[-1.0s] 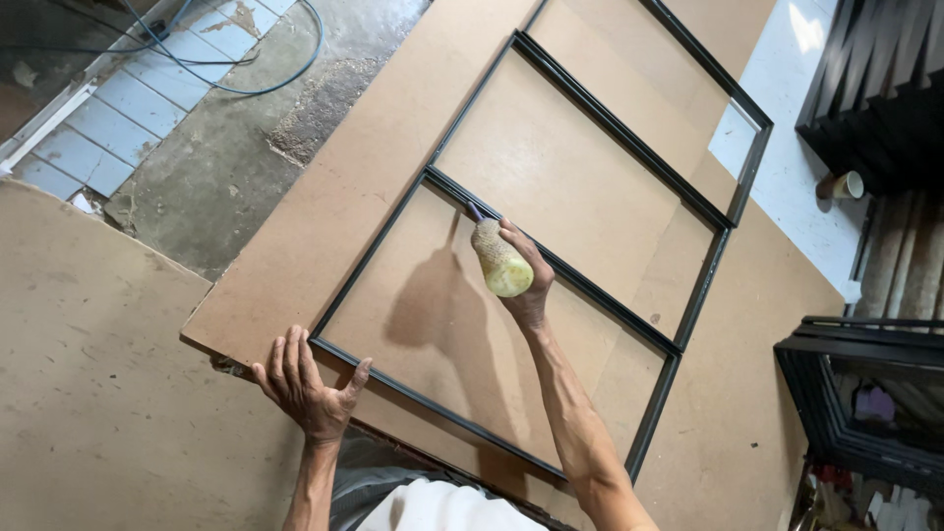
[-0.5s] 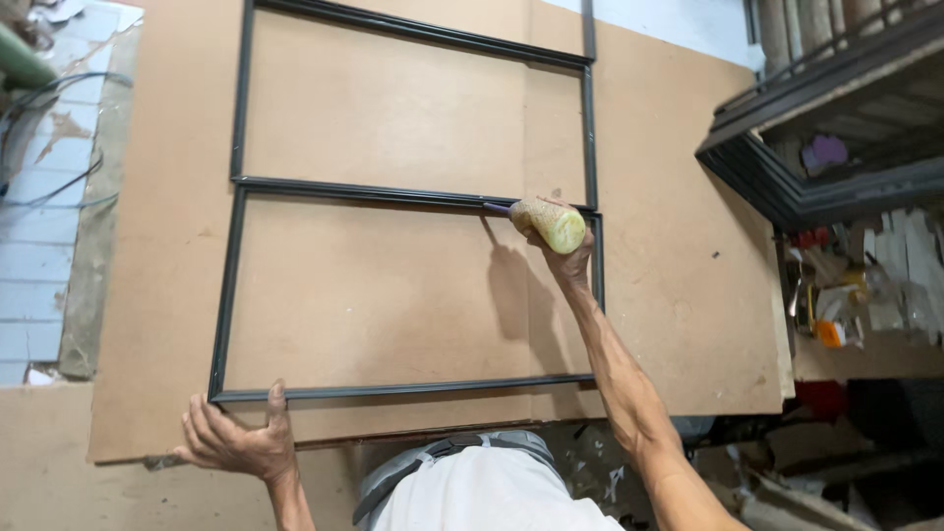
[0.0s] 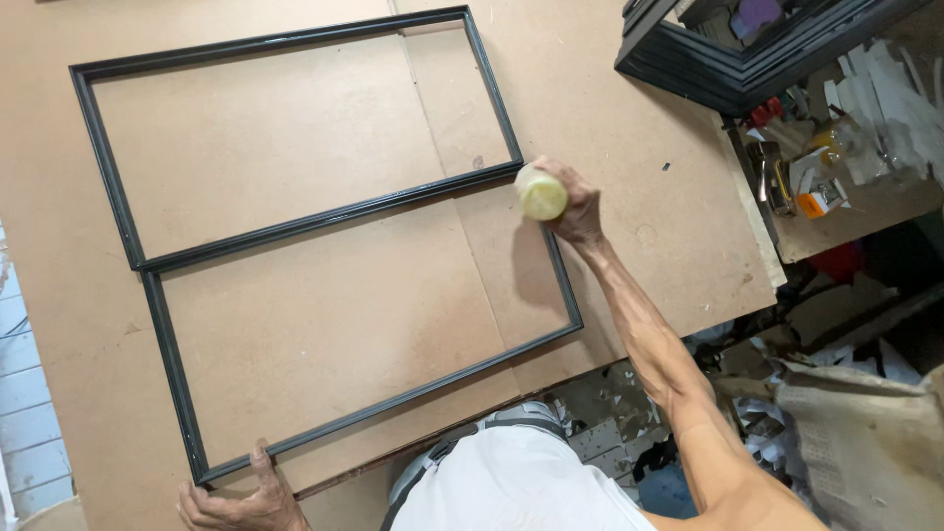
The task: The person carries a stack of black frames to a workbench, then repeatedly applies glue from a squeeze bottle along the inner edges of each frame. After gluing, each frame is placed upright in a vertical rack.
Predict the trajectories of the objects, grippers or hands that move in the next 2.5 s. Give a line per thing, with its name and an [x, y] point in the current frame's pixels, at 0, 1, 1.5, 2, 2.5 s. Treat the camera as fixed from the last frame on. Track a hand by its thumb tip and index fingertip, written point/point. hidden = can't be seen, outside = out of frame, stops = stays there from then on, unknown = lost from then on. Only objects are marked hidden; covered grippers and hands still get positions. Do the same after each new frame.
glue squeeze bottle: [540, 193] [582, 366] [544, 259] [606, 344] [363, 350]
left hand: [260, 437]/[191, 478] [268, 444]/[201, 471] [269, 438]/[202, 467] [269, 443]/[195, 475] [307, 434]/[190, 471]
right hand: [520, 198]/[534, 166] [571, 370]/[571, 332] [529, 271]/[525, 232] [588, 351]/[588, 318] [370, 375]/[354, 340]

